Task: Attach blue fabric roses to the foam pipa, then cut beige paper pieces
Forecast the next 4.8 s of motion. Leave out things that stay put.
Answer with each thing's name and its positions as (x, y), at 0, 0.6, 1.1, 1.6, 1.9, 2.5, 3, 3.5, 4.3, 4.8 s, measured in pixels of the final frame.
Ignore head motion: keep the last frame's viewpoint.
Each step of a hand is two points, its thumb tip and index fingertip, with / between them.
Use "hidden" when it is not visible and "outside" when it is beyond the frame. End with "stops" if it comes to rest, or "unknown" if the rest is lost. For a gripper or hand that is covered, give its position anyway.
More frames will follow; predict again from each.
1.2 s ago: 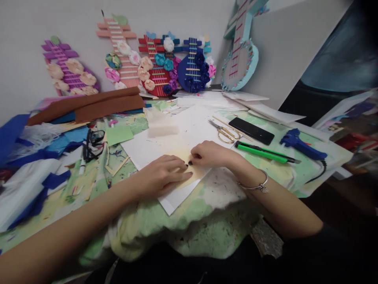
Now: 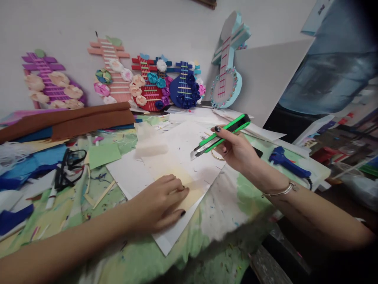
green utility knife: (223, 136) (202, 131) (210, 145) (215, 151) (214, 151) (214, 151) (214, 155) (215, 157) (216, 159) (218, 159)
left hand: (182, 206)/(194, 196) (191, 189)/(196, 178) (189, 192)/(192, 174) (194, 193)/(192, 174) stops
right hand: (216, 130)/(217, 131) (194, 133)/(192, 131) (193, 151)/(185, 147) (190, 158)/(187, 153) (190, 158)/(187, 153) (189, 158)/(187, 153) (189, 159)/(186, 155) (189, 160)/(186, 156) (192, 160)/(188, 156) (192, 160)/(189, 157)

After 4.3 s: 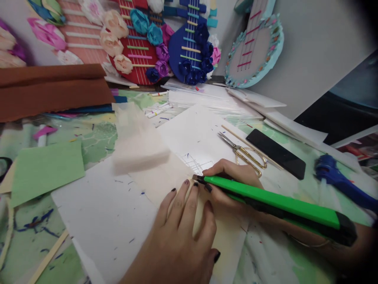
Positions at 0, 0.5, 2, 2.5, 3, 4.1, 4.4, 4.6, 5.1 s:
green utility knife: (276, 204) (279, 207) (289, 221) (296, 225) (301, 231) (312, 244) (318, 249) (323, 254) (335, 261)
right hand: (214, 184)/(207, 178) (215, 186)/(209, 181) (223, 193)/(217, 188) (227, 196)/(221, 191) (230, 200)/(222, 192) (237, 208)/(227, 198) (240, 210)/(232, 202) (242, 211)/(234, 204) (246, 214)/(240, 208)

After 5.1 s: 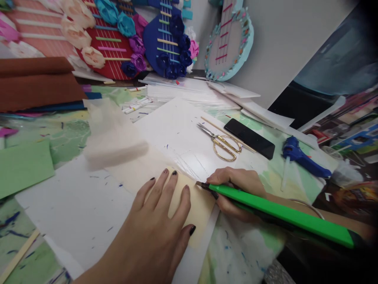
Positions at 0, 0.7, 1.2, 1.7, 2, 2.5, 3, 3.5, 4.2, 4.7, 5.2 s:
green utility knife: (279, 213) (288, 221) (292, 224) (298, 232) (300, 234) (303, 238) (305, 240) (307, 243) (310, 237) (308, 235) (307, 233)
right hand: (217, 191)/(212, 186) (224, 198)/(215, 191) (229, 201)/(221, 193) (227, 203)/(225, 198) (233, 205)/(227, 201) (242, 208)/(232, 205) (245, 212)/(237, 210) (244, 214)/(237, 212) (250, 214)/(244, 206) (242, 213)/(240, 201) (249, 211)/(243, 201)

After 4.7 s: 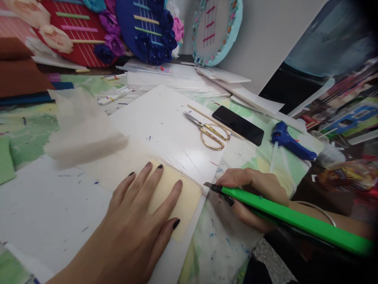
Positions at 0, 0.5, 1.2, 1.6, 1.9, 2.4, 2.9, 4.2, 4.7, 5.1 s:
green utility knife: (289, 217) (287, 216) (221, 116) (143, 136) (148, 134) (150, 137) (150, 136) (154, 135) (147, 136) (147, 137)
left hand: (166, 215)/(181, 186) (166, 213)/(182, 184) (173, 217)/(180, 183) (176, 219)/(178, 182) (173, 217)/(178, 184) (172, 219)/(181, 188) (169, 218)/(180, 184) (175, 219)/(179, 184) (177, 216)/(175, 181) (176, 215)/(174, 180)
right hand: (227, 200)/(225, 189) (233, 198)/(226, 189) (172, 154)/(163, 130) (109, 151)/(116, 154) (116, 140)/(136, 146) (118, 151)/(135, 149) (113, 150)/(129, 150) (115, 149)/(133, 149) (119, 157)/(140, 159) (119, 160)/(140, 162)

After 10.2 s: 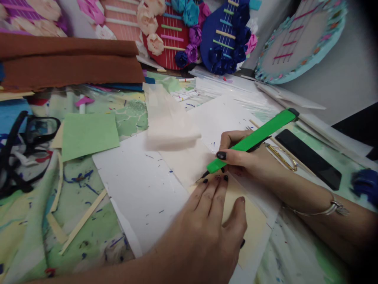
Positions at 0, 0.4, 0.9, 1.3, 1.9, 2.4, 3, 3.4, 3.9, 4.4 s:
green utility knife: (251, 141) (251, 141) (252, 140) (252, 139) (252, 138) (253, 136) (255, 135) (256, 135) (257, 135) (259, 134)
right hand: (215, 155)/(228, 160) (218, 156)/(227, 161) (218, 155)/(228, 160) (218, 155)/(230, 160) (220, 153)/(230, 157) (221, 148)/(232, 156) (223, 149)/(235, 156) (223, 147)/(234, 154) (225, 149)/(235, 154) (227, 147)/(235, 153)

